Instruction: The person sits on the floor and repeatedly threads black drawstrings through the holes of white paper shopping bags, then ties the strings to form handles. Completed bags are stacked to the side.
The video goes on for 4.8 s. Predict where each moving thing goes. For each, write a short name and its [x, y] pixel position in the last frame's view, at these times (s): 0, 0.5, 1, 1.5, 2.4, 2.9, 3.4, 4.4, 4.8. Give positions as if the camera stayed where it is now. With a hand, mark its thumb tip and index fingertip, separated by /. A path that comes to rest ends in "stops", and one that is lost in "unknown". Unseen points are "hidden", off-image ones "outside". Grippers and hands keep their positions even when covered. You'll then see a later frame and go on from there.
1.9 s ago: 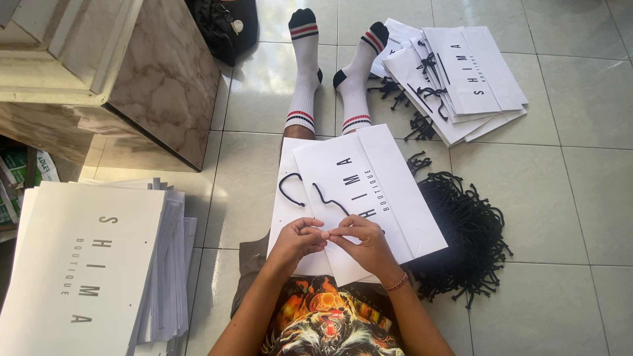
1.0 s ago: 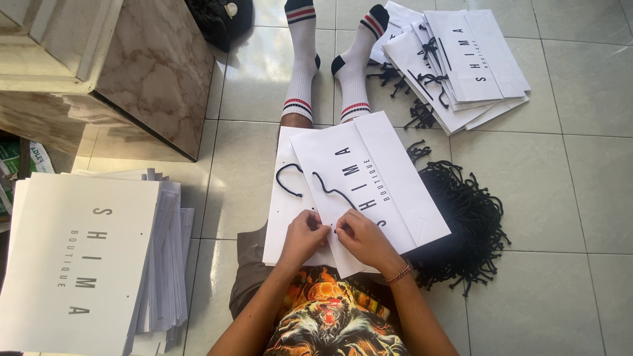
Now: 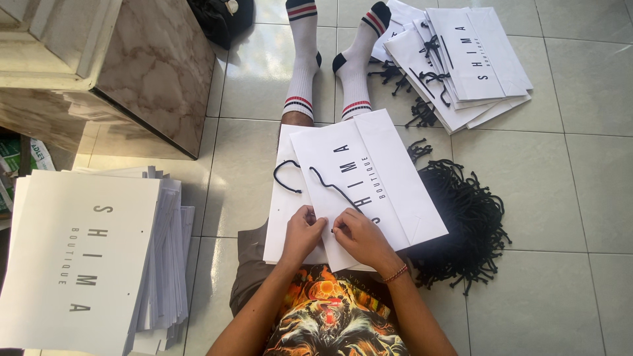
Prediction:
black drawstring: [336, 189] [335, 187] [339, 186] [338, 192] [337, 190] [319, 202] stops
left hand: [324, 218]/[319, 216] [320, 214]/[322, 212] [321, 216]/[324, 219] [326, 222]/[326, 219] [319, 221]/[321, 220] [324, 218]/[330, 216] [339, 220]/[338, 219] [344, 224]/[344, 222] [345, 222]/[342, 219]
right hand: [334, 228]/[334, 228] [334, 219]/[336, 221] [329, 216]/[331, 217] [331, 227]/[329, 223] [332, 229]/[326, 214] [336, 222]/[333, 212] [334, 224]/[329, 214] [348, 216]/[345, 217] [350, 216]/[345, 217]

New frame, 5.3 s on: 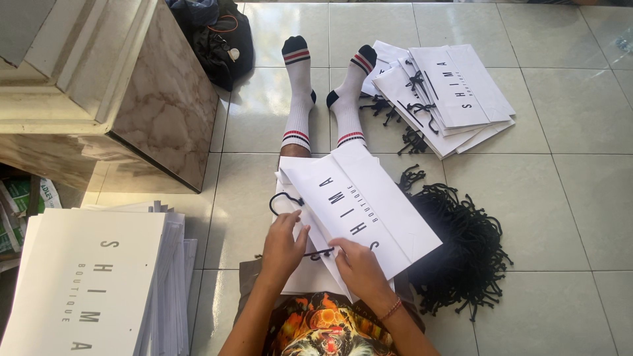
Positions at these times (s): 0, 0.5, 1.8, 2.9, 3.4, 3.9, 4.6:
white paper shopping bag: [358, 218] [357, 232] [350, 208] [438, 100] stops
white paper shopping bag: [307, 275] [307, 275] [307, 275] [333, 224] [332, 223] [358, 234] [362, 233]
black drawstring: [318, 252] [309, 267] [307, 223] [410, 102] stops
black drawstring: hidden hidden hidden hidden [430, 233] [413, 233] [385, 223]
left hand: [306, 226]/[299, 210] [300, 226]/[297, 225] [302, 234]/[309, 230] [291, 232]/[268, 219] [284, 235]/[275, 220] [331, 257]/[321, 242] [341, 264]/[321, 251]
right hand: [339, 252]/[329, 246] [338, 273]/[323, 259] [321, 293]/[323, 296] [405, 220]/[418, 210] [432, 226]/[435, 223] [407, 216]/[412, 232] [339, 246]/[335, 235]

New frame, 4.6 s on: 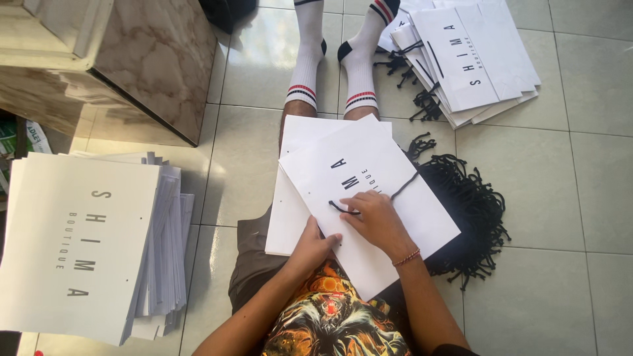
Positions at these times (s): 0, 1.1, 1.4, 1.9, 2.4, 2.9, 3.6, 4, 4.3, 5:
black drawstring: [394, 195] [379, 191] [380, 191] [375, 185] [373, 185] [372, 188] [372, 189] [372, 187] [362, 191] [326, 193]
left hand: [345, 233]/[324, 218] [329, 209]/[329, 203] [326, 206]/[317, 191] [310, 209]/[297, 198] [306, 202]/[299, 190] [303, 196]/[304, 187] [309, 195]/[306, 197] [313, 198]/[307, 188] [307, 195]/[309, 188] [312, 191]/[314, 181]
right hand: [343, 215]/[340, 203] [329, 214]/[328, 204] [326, 210]/[325, 204] [316, 189]/[316, 190] [311, 189]/[312, 190] [315, 198]/[311, 194] [319, 197]/[313, 190] [319, 196]/[311, 187] [319, 195]/[315, 185] [330, 199]/[323, 196]

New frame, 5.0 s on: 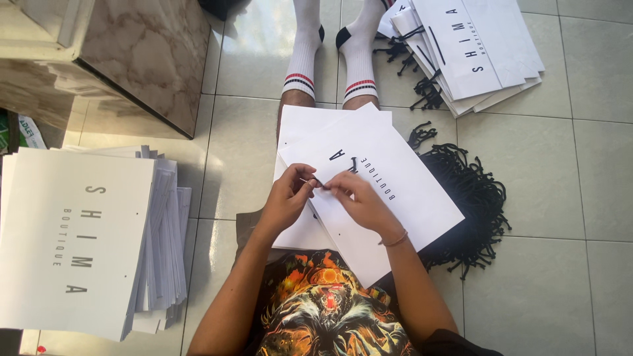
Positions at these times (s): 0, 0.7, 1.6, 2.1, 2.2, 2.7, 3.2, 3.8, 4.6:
white paper shopping bag: [370, 193] [367, 192] [367, 192] [367, 193] [366, 193] [368, 180] stops
black drawstring: [327, 185] [334, 183] [326, 185] [325, 181] [356, 174] [340, 165] stops
left hand: [312, 183]/[315, 173] [321, 189]/[325, 193] [329, 191]/[328, 186] [320, 199]/[297, 172] [313, 201]/[288, 175] [314, 177]/[293, 162] [338, 201]/[336, 196] [327, 209]/[319, 201] [324, 211]/[320, 197]
right hand: [331, 191]/[324, 188] [325, 190]/[330, 192] [338, 184]/[333, 187] [330, 182]/[325, 178] [390, 164]/[387, 159] [353, 193]/[357, 177] [339, 204]/[333, 194] [331, 210]/[328, 208] [332, 211]/[331, 209]

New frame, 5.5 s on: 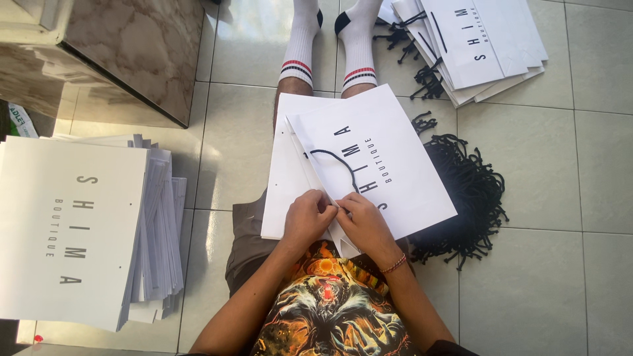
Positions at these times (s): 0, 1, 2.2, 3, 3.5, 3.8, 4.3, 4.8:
white paper shopping bag: [370, 169] [370, 169] [366, 166] [366, 166] [365, 153] [393, 184] [345, 172] [350, 172]
black drawstring: [343, 162] [320, 180] [324, 182] [317, 180] [320, 165] [299, 160] [264, 151] [266, 155]
left hand: [332, 205]/[328, 207] [315, 194]/[328, 198] [337, 204]/[341, 199] [338, 197]/[339, 190] [319, 193]/[318, 177] [265, 153]/[285, 154] [302, 184]/[287, 168] [311, 188]/[296, 174]
right hand: [335, 207]/[334, 203] [331, 209]/[331, 183] [347, 197]/[341, 194] [347, 193]/[345, 191] [430, 137]/[429, 127] [442, 123]/[443, 119] [430, 181]/[432, 178] [469, 168]/[472, 162]

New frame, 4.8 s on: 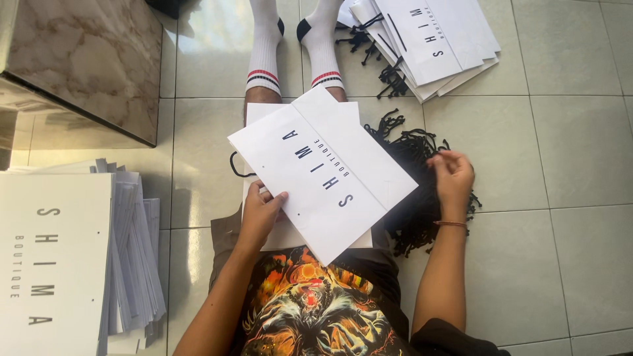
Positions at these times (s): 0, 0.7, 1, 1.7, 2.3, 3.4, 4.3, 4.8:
white paper shopping bag: [321, 174] [349, 190] stops
black drawstring: [234, 165] [246, 176] stops
black drawstring: [435, 163] [351, 160] [348, 159] [351, 176] [350, 170] [348, 171] [349, 172] [351, 167]
left hand: [285, 193]/[269, 182] [300, 194]/[280, 181] [308, 196]/[304, 192] [301, 199]/[297, 193] [294, 205]/[280, 195] [292, 196]/[293, 193] [295, 196]/[293, 198] [292, 199]/[292, 198]
right hand: [435, 159]/[438, 153] [321, 196]/[316, 187] [318, 195]/[318, 193] [302, 203]/[301, 195] [295, 190]/[297, 191] [296, 194]/[294, 194] [300, 194]/[294, 190] [298, 196]/[293, 195]

